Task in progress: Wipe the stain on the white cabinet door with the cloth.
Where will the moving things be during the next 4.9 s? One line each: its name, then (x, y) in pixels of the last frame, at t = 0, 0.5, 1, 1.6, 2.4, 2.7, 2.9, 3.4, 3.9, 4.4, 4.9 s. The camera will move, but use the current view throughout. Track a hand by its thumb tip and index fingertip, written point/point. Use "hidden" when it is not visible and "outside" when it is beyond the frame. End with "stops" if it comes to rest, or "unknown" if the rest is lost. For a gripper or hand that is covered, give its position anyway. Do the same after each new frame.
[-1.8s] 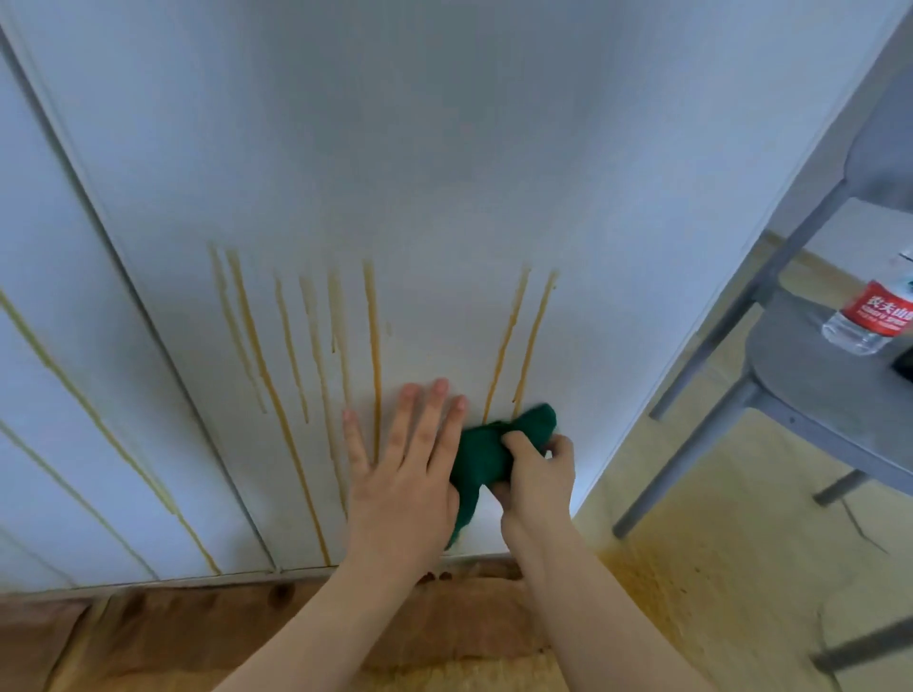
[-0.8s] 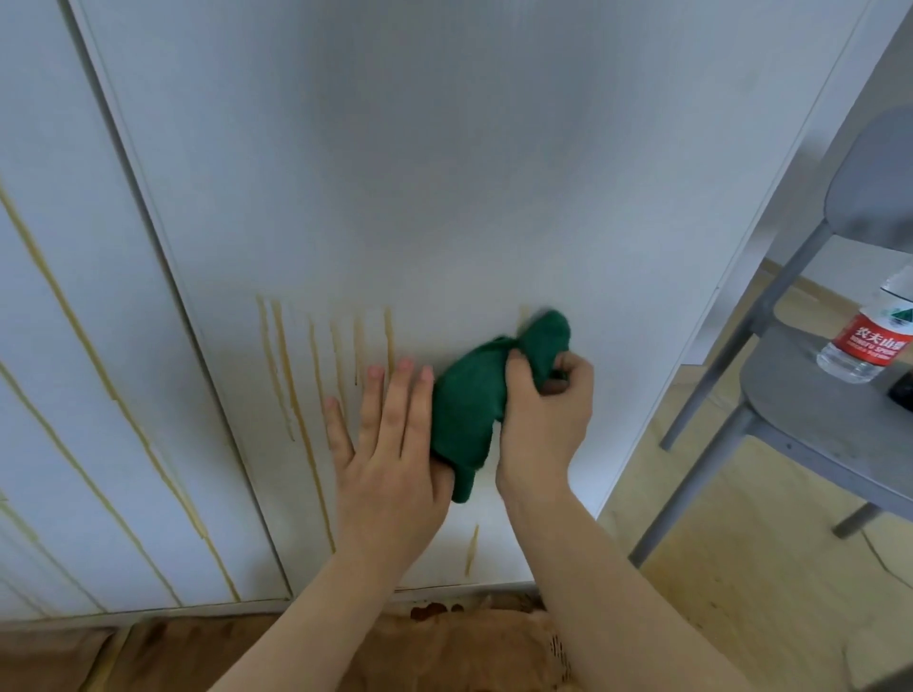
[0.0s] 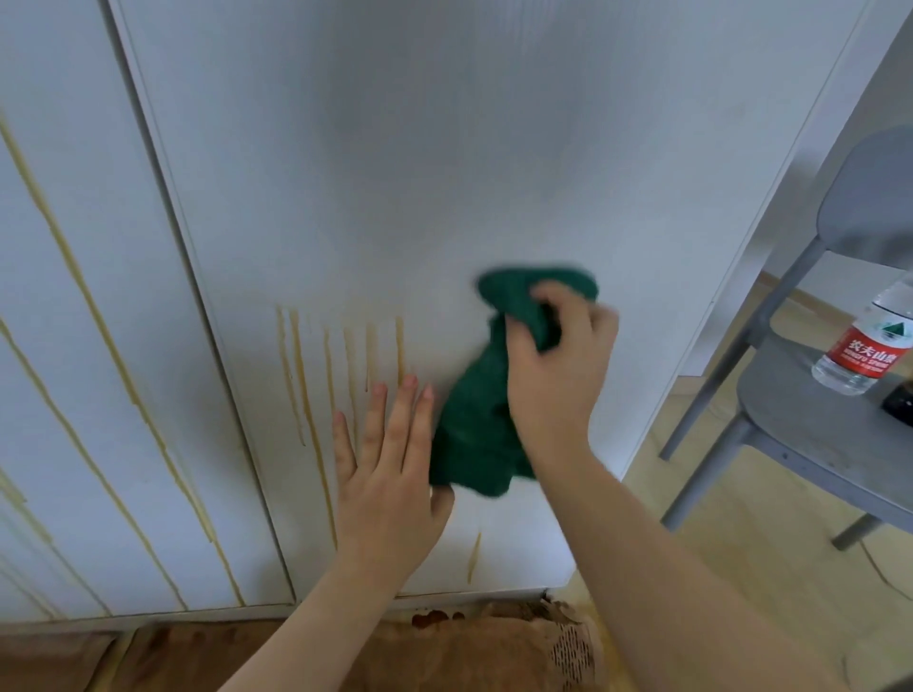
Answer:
green cleaning cloth: (492, 388) (496, 393) (497, 468) (557, 604) (532, 610) (493, 577) (478, 544) (457, 343) (431, 392) (411, 403) (372, 384)
left hand: (435, 467)/(420, 377) (426, 484)/(417, 406) (433, 520)/(426, 454) (428, 513)/(422, 453) (415, 506)/(422, 455) (418, 510)/(420, 453) (420, 517)/(420, 453) (344, 481)/(295, 413) (338, 476)/(273, 412) (329, 482)/(271, 420) (288, 480)/(227, 425)
right hand: (513, 313)/(523, 286) (518, 373)/(516, 340) (503, 473)/(479, 461) (498, 624)/(473, 597) (490, 653)/(473, 624) (488, 625)/(465, 593) (484, 573)/(464, 556) (493, 354)/(464, 304) (440, 394)/(406, 379) (415, 402)/(377, 396) (377, 384)/(341, 371)

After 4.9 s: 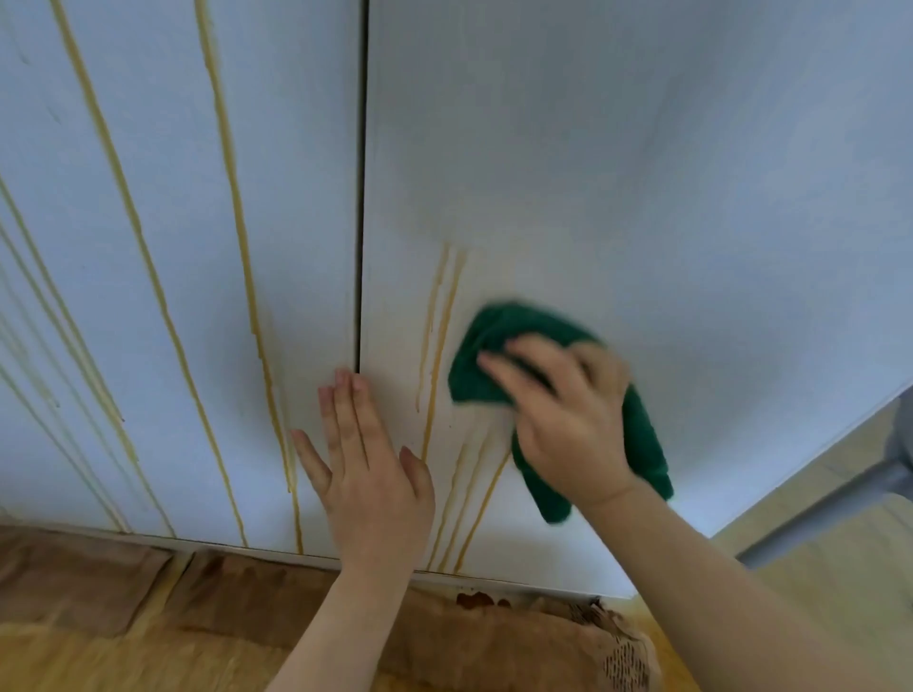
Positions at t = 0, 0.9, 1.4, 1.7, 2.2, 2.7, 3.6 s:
green cleaning cloth: (528, 357) (539, 423) (535, 457) (528, 475) (521, 530) (511, 553) (457, 484)
left hand: (397, 445)/(344, 374) (365, 452)/(329, 379) (359, 474)/(334, 385) (359, 472)/(339, 386) (349, 476)/(341, 387) (340, 472)/(328, 393) (327, 455)/(275, 403)
right hand: (536, 358)/(490, 336) (458, 412)/(428, 413) (465, 456)/(435, 454) (460, 468)/(431, 465) (458, 531)/(432, 522) (437, 572)/(431, 564) (379, 487)/(362, 477)

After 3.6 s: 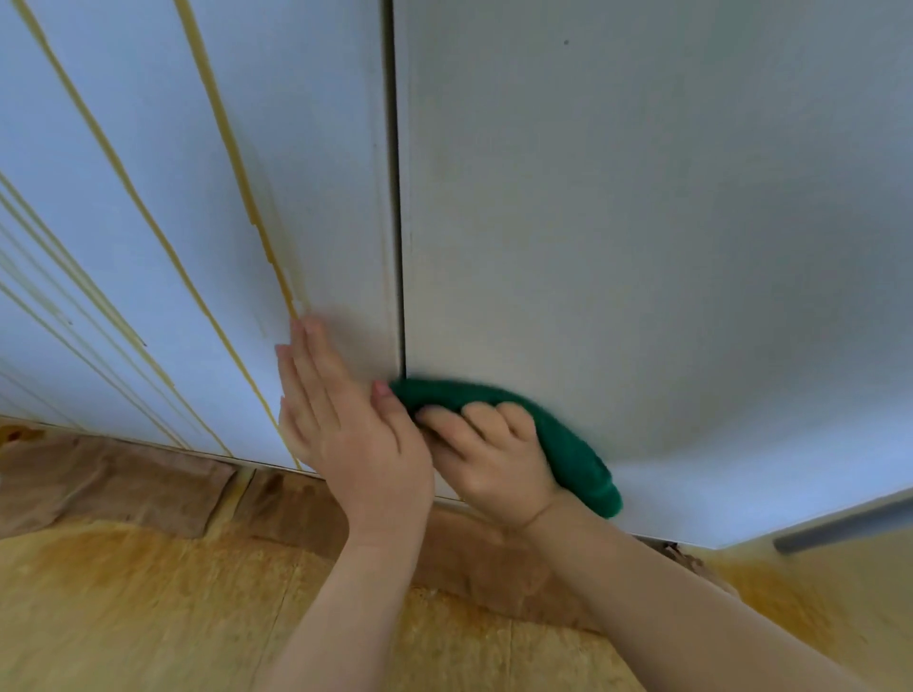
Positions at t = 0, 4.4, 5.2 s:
green cleaning cloth: (531, 425) hidden (535, 547)

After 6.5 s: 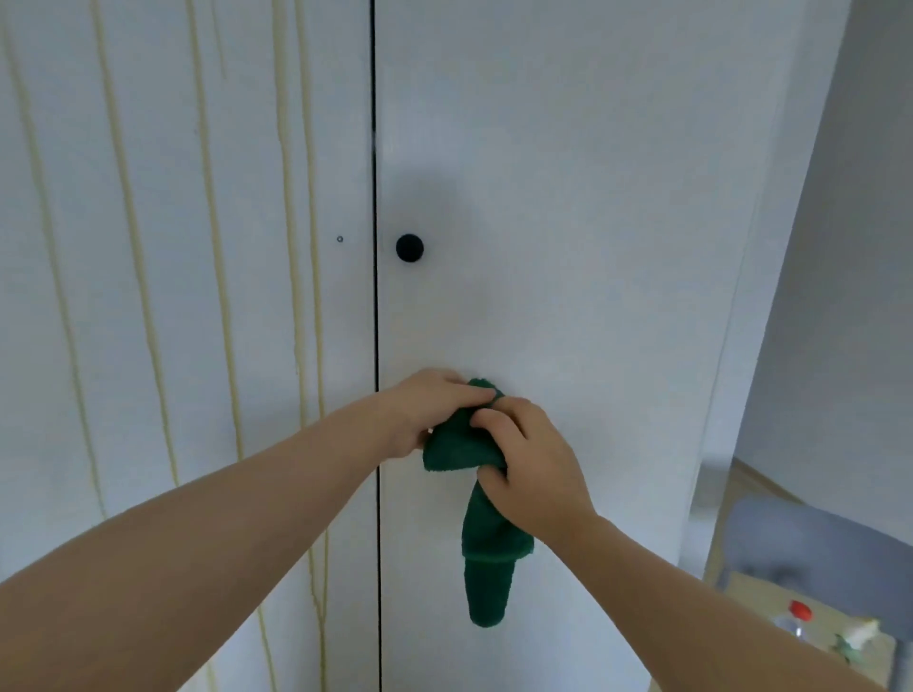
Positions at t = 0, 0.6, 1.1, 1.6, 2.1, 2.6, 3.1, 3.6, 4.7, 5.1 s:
green cleaning cloth: (478, 492) (500, 156) outside outside outside outside outside outside outside outside
left hand: (496, 394)/(487, 403) outside outside outside outside outside outside outside outside outside
right hand: (486, 449)/(473, 412) (573, 26)/outside outside outside outside outside outside outside outside outside

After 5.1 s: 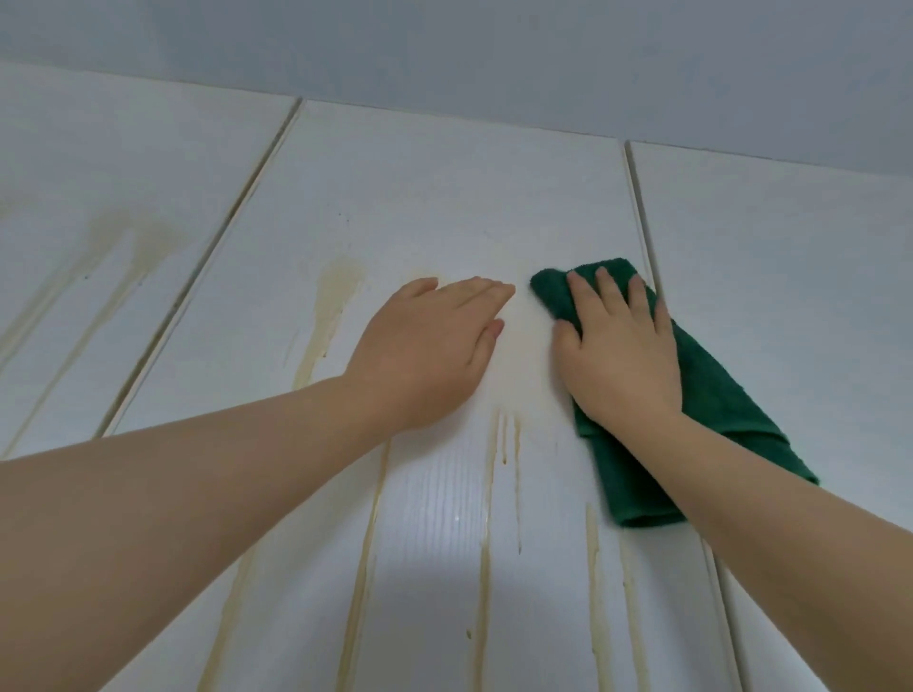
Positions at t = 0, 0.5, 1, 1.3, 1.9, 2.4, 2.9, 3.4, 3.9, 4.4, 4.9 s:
green cleaning cloth: (668, 397) (589, 400) (509, 379) (500, 356) (448, 328) (469, 305) (424, 278) (352, 275) (300, 342) (403, 335) (510, 373)
left hand: (493, 306)/(514, 264) (406, 314)/(415, 257) (269, 298)/(283, 242) (277, 317)/(283, 251) (231, 318)/(263, 239) (234, 299)/(237, 236) (190, 310)/(239, 235) (188, 305)/(214, 305) (79, 207)/(139, 178) (191, 273)/(240, 236) (204, 337)/(278, 269)
right hand: (562, 314)/(570, 262) (453, 329)/(445, 277) (404, 291)/(410, 246) (419, 273)/(441, 228) (330, 283)/(339, 244) (389, 228)/(406, 193) (331, 208)/(346, 173) (239, 231)/(207, 204) (149, 328)/(136, 302) (293, 317)/(280, 281) (396, 309)/(389, 266)

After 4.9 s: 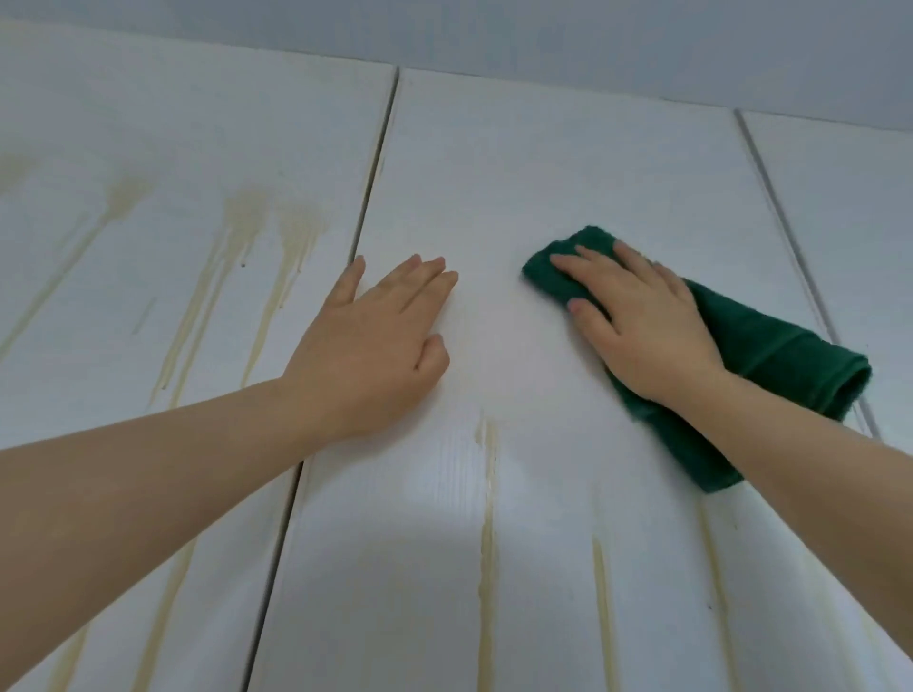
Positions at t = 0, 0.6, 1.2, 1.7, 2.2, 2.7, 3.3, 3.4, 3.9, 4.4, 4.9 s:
green cleaning cloth: (702, 354) (734, 417) (660, 429) (664, 421) (635, 477) (699, 469) (903, 463) (908, 494) outside outside outside
left hand: (433, 326)/(452, 253) (493, 348)/(490, 275) (450, 368)/(458, 292) (446, 364)/(456, 292) (447, 379)/(455, 311) (464, 387)/(472, 312) (652, 429)/(611, 352) (669, 438)/(610, 353) (689, 437)/(615, 348) (657, 429)/(586, 366) (650, 433)/(582, 383)
right hand: (569, 292)/(548, 247) (632, 318)/(631, 271) (520, 409)/(493, 385) (513, 348)/(505, 352) (475, 453)/(464, 439) (558, 440)/(540, 409) (773, 387)/(735, 353) (761, 411)/(731, 368) (759, 452)/(716, 406) (811, 426)/(770, 377) (823, 433)/(793, 379)

